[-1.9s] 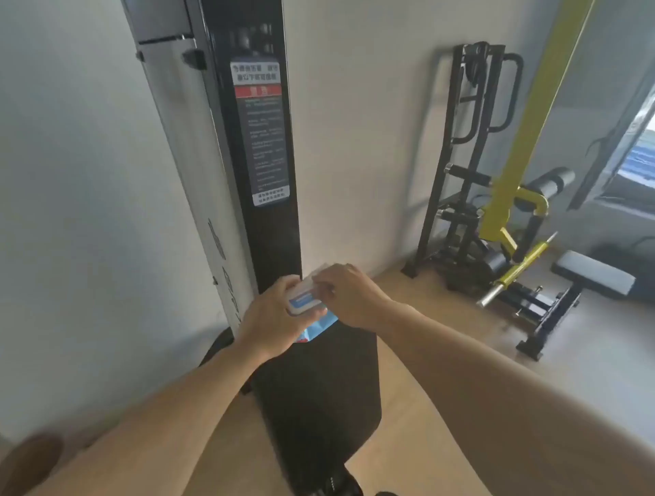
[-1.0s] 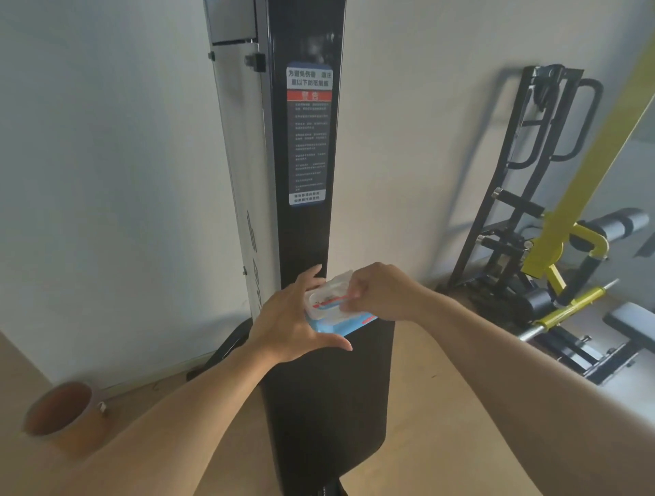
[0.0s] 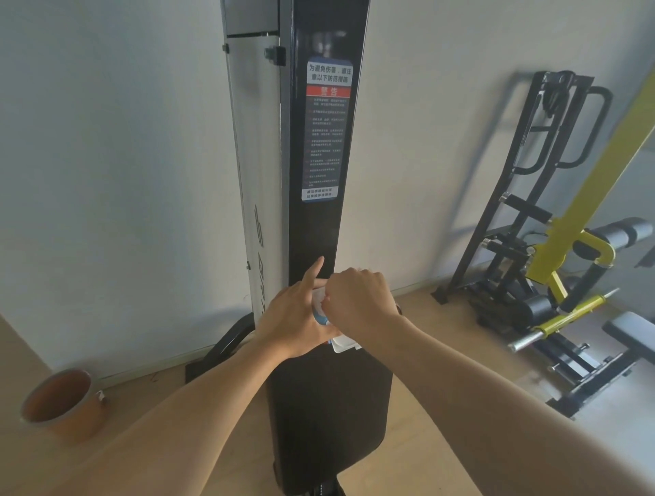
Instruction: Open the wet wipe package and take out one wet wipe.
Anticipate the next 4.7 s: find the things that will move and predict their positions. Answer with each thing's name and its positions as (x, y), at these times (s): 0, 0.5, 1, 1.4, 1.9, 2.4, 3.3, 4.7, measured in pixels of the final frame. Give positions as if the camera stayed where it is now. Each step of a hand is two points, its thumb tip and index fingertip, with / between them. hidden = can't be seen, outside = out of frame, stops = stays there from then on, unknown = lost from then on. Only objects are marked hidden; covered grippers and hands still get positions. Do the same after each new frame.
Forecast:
blue wet wipe package with white lid: (322, 310) (346, 306) (338, 310) (342, 310) (345, 310) (346, 308) stops
left hand: (350, 325)/(325, 258) (351, 322)/(342, 285) (352, 322)/(338, 286) (355, 322)/(339, 288) (354, 325)/(342, 288) stops
right hand: (330, 288)/(339, 291) (388, 281)/(376, 276) (345, 285)/(344, 278) (342, 295)/(336, 283) (345, 289)/(341, 294) (338, 289)/(338, 290) (353, 257)/(346, 263) (351, 241)/(352, 247)

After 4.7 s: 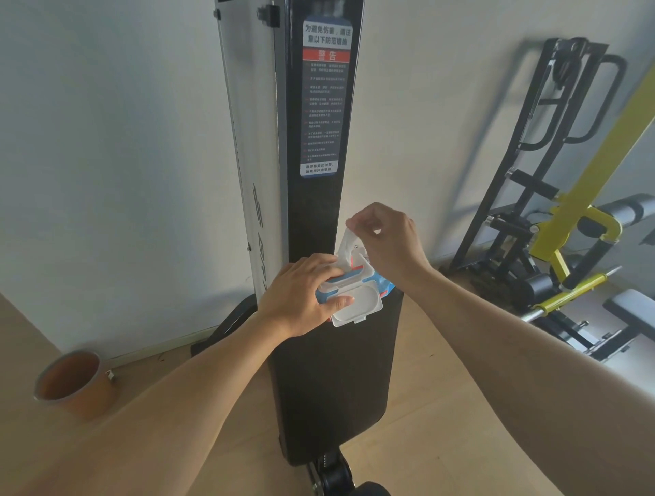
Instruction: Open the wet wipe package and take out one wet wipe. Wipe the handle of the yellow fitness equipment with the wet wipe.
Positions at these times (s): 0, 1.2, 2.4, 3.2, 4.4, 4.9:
blue wet wipe package with white lid: (351, 283) (354, 281) (340, 286) (342, 288) (311, 273) (311, 273)
white wet wipe: (350, 246) (367, 190) (393, 310) (400, 305) (596, 417) outside
left hand: (350, 296)/(343, 271) (351, 298)/(346, 268) (343, 280)/(323, 243) (335, 270)/(326, 250) (582, 387)/(591, 393) outside
right hand: (352, 218)/(352, 223) (398, 146)/(396, 150) (349, 265)/(360, 257) (360, 248)/(364, 257) (614, 418)/(578, 384) outside

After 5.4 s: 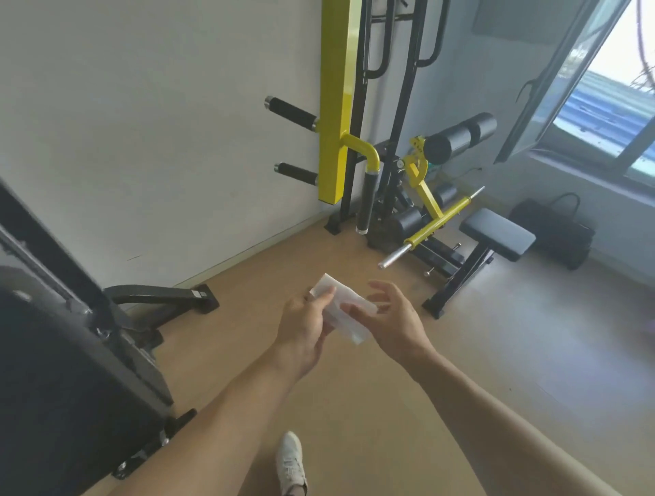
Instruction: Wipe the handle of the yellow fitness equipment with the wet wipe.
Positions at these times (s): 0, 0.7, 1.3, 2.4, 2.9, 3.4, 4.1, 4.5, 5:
white wet wipe: (343, 307) (373, 180) (367, 192) (374, 189) (367, 205) (368, 193) (369, 198) (373, 180) (369, 196)
left hand: (333, 289)/(338, 294) (372, 160)/(373, 156) (383, 163)/(364, 156) (386, 160)/(378, 153) (379, 167)/(374, 148) (385, 162)/(378, 139) (384, 164)/(376, 135) (375, 162)/(376, 144) (376, 158)/(374, 142)
right hand: (343, 304)/(361, 289) (384, 179)/(373, 181) (366, 184)/(365, 184) (368, 187)/(371, 171) (365, 199)/(368, 183) (373, 190)/(377, 177) (369, 193)/(372, 180) (376, 173)/(382, 160) (366, 190)/(368, 182)

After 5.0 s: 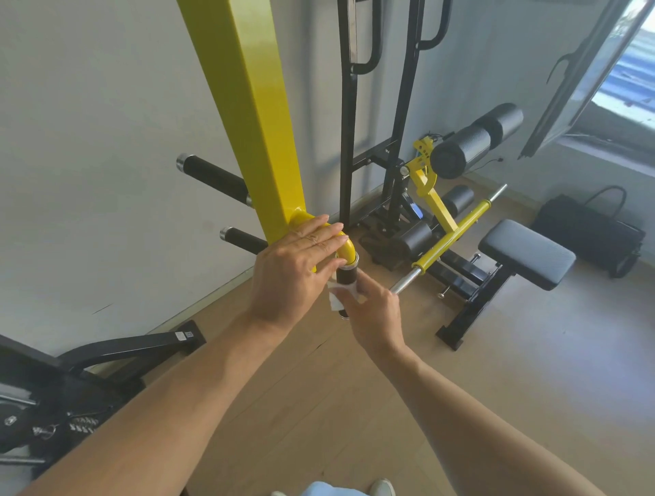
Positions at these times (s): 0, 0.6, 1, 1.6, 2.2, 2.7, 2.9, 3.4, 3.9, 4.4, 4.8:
white wet wipe: (341, 296) (336, 288) (335, 288) (339, 290) (343, 298) (338, 283) (352, 332) (252, 285) (213, 285) (212, 245) (241, 253)
left hand: (341, 256)/(337, 229) (342, 256)/(338, 230) (342, 257)/(340, 232) (342, 256)/(337, 230) (346, 253)/(341, 227) (347, 256)/(342, 228) (343, 260)/(342, 231) (206, 249)/(194, 242) (218, 267)/(222, 268) (203, 227)/(205, 226) (213, 238)/(221, 232)
right hand: (335, 287)/(340, 271) (337, 274)/(342, 256) (335, 274)/(339, 259) (335, 280)/(343, 257) (347, 286)/(350, 268) (341, 271)/(347, 254) (348, 325)/(350, 327) (250, 271)/(252, 276) (203, 263)/(220, 263) (219, 243)/(219, 249) (234, 261)/(238, 253)

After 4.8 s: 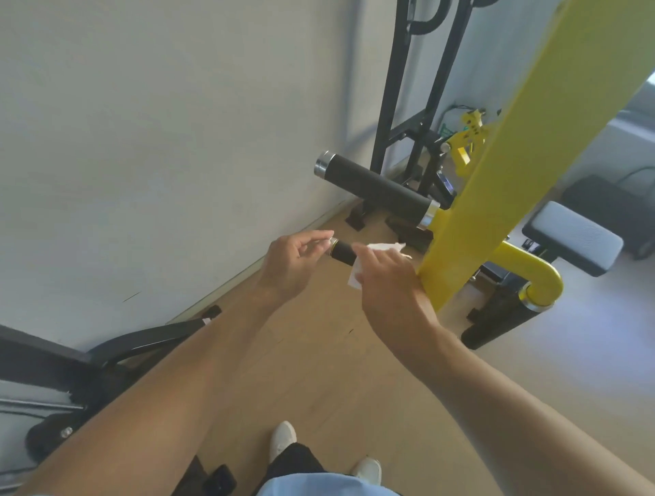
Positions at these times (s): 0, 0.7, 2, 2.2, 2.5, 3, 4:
white wet wipe: (368, 261) (354, 254) (362, 265) (370, 281) (364, 263) (368, 262) (332, 257)
left hand: (328, 241)/(332, 232) (338, 238)/(341, 231) (337, 238)/(340, 231) (340, 236)/(342, 229) (340, 236)/(342, 230) (341, 235)/(344, 229) (334, 236)/(338, 232)
right hand: (365, 271)/(361, 259) (358, 252)/(366, 250) (368, 253)/(374, 252) (380, 260)/(390, 260) (372, 254)/(379, 256) (377, 262)/(385, 261) (334, 255)/(345, 251)

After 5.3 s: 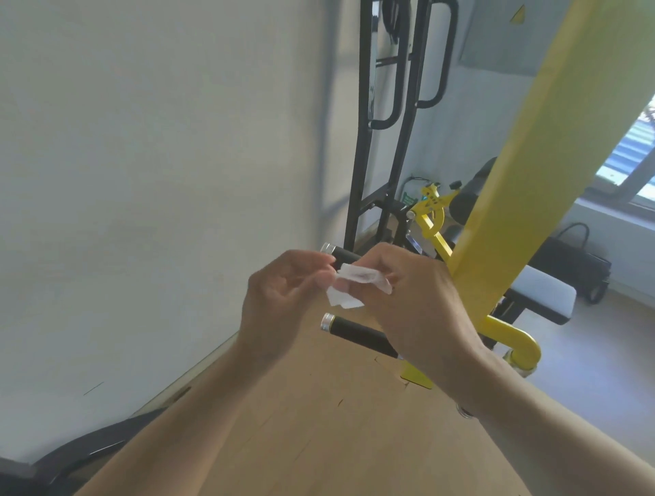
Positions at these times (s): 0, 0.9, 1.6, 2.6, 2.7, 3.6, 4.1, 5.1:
white wet wipe: (353, 283) (339, 278) (343, 267) (346, 249) (347, 253) (370, 263) (388, 274) (340, 251)
left hand: (333, 274)/(333, 267) (320, 246)/(327, 236) (336, 246)/(345, 239) (339, 240)/(346, 235) (337, 240)/(345, 234) (337, 240)/(344, 236) (334, 241)/(341, 237) (346, 241)/(354, 242)
right hand: (340, 273)/(352, 279) (326, 256)/(329, 258) (335, 266)/(362, 262) (347, 258)/(370, 254) (361, 260)/(379, 254) (378, 267)/(392, 255) (407, 281)/(409, 260) (345, 256)/(362, 242)

